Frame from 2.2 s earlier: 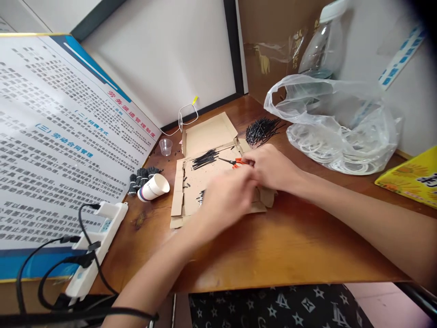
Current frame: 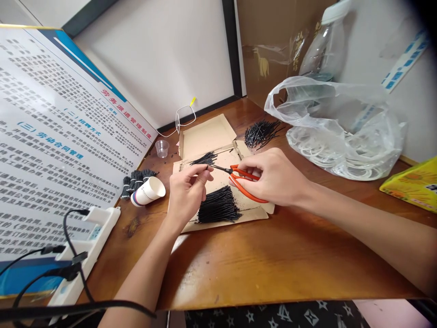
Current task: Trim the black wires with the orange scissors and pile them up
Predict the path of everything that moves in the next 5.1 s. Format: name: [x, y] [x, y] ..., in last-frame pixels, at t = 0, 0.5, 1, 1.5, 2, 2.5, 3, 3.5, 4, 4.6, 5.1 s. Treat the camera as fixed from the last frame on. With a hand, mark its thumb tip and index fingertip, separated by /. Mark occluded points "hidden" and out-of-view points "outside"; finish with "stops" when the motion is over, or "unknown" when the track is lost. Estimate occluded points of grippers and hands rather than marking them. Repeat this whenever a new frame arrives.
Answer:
right hand: [232, 177]/[243, 184] [232, 178]/[252, 187] [234, 177]/[258, 184] [235, 177]/[254, 186] [236, 177]/[255, 185] [235, 178]/[260, 185] stops

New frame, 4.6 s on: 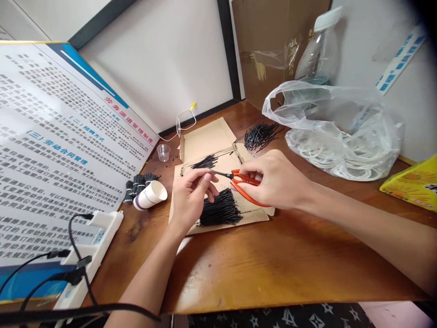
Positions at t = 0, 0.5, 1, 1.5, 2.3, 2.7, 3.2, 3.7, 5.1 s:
orange-handled scissors: [238, 179] [238, 178] [239, 176] [244, 164] [243, 168] [242, 172] [238, 183] [237, 182] [241, 174]
short black wire: [209, 171] [209, 171] [208, 173] [209, 161] hidden hidden hidden hidden hidden
short black wire: hidden hidden hidden hidden hidden [219, 190] [208, 177] [208, 178] hidden
left hand: [212, 174]/[215, 177] [212, 174]/[216, 177] [209, 174]/[215, 174] [205, 164]/[209, 167] [216, 193]/[220, 197] [212, 190]/[215, 194] [207, 180]/[211, 182] [207, 180]/[211, 181] [212, 188]/[214, 189]
right hand: [237, 180]/[260, 187] [236, 179]/[260, 187] [236, 176]/[258, 184] [241, 165]/[260, 173] [239, 170]/[255, 177] [237, 176]/[252, 181] [233, 186]/[246, 191] [236, 185]/[246, 191] [240, 177]/[253, 181]

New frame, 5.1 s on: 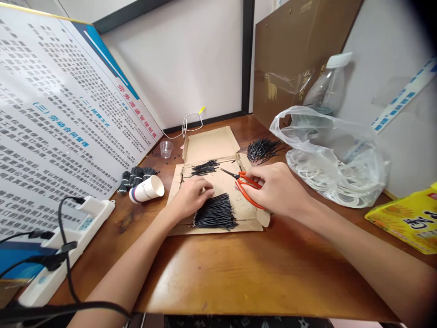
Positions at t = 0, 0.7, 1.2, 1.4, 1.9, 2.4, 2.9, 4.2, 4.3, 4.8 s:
short black wire: hidden [212, 181] [213, 180] [213, 180] [214, 181] [213, 182] [214, 181] [204, 176] [204, 172] hidden
left hand: [211, 190]/[213, 192] [213, 183]/[215, 186] [213, 182]/[216, 186] [212, 182]/[216, 187] [213, 183]/[217, 188] [214, 183]/[218, 190] [213, 183]/[218, 190] [202, 178]/[204, 180] [199, 173]/[203, 177] [211, 191]/[211, 193]
right hand: [242, 184]/[254, 190] [240, 186]/[250, 193] [237, 190]/[252, 198] [237, 190]/[253, 199] [237, 188]/[249, 198] [239, 188]/[249, 197] [238, 190]/[252, 199] [243, 180]/[258, 188] [243, 179]/[260, 186] [248, 176]/[265, 182]

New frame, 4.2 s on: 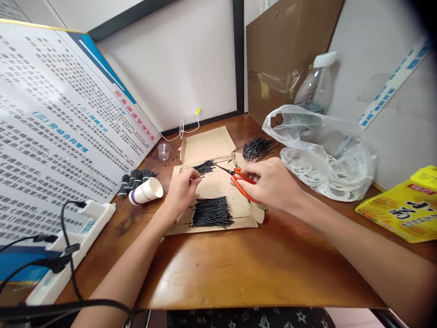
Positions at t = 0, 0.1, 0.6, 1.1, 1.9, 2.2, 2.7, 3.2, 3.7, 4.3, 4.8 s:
orange-handled scissors: [238, 178] [238, 176] [242, 173] [241, 177] [234, 189] stops
short black wire: hidden hidden hidden [211, 191] [206, 182] stops
left hand: [199, 179]/[201, 180] [197, 174]/[200, 178] [208, 191]/[209, 193] [202, 192]/[204, 196] [205, 185]/[207, 187] [207, 184]/[208, 191] [210, 186]/[208, 198] [210, 187]/[207, 198] [210, 186]/[207, 199] [210, 186]/[210, 197] [210, 187]/[215, 191]
right hand: [237, 179]/[252, 187] [238, 178]/[254, 185] [242, 176]/[258, 180] [241, 179]/[256, 185] [231, 190]/[247, 197] [231, 191]/[242, 197] [230, 192]/[244, 199] [231, 192]/[249, 201] [231, 192]/[246, 201] [232, 191]/[250, 199] [232, 190]/[249, 198]

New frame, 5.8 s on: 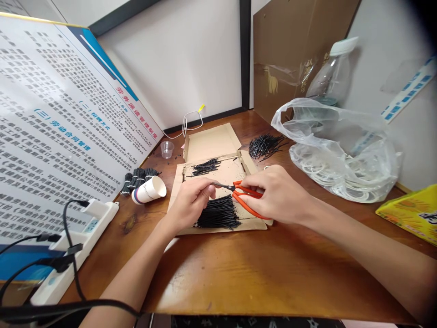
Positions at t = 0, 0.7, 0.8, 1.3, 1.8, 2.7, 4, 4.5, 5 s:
orange-handled scissors: [239, 191] [240, 192] [239, 190] [239, 191] [240, 189] [247, 173] stops
left hand: [216, 184]/[214, 200] [218, 184]/[214, 200] [217, 184]/[217, 198] [217, 184]/[217, 198] [214, 185]/[220, 190] [218, 196]/[219, 196] [307, 302]/outside [218, 199]/[220, 204] [218, 201]/[219, 205]
right hand: [238, 192]/[258, 200] [238, 192]/[258, 200] [239, 191]/[258, 199] [238, 192]/[259, 199] [240, 190]/[253, 198] [247, 177]/[262, 181] [245, 181]/[258, 187] stops

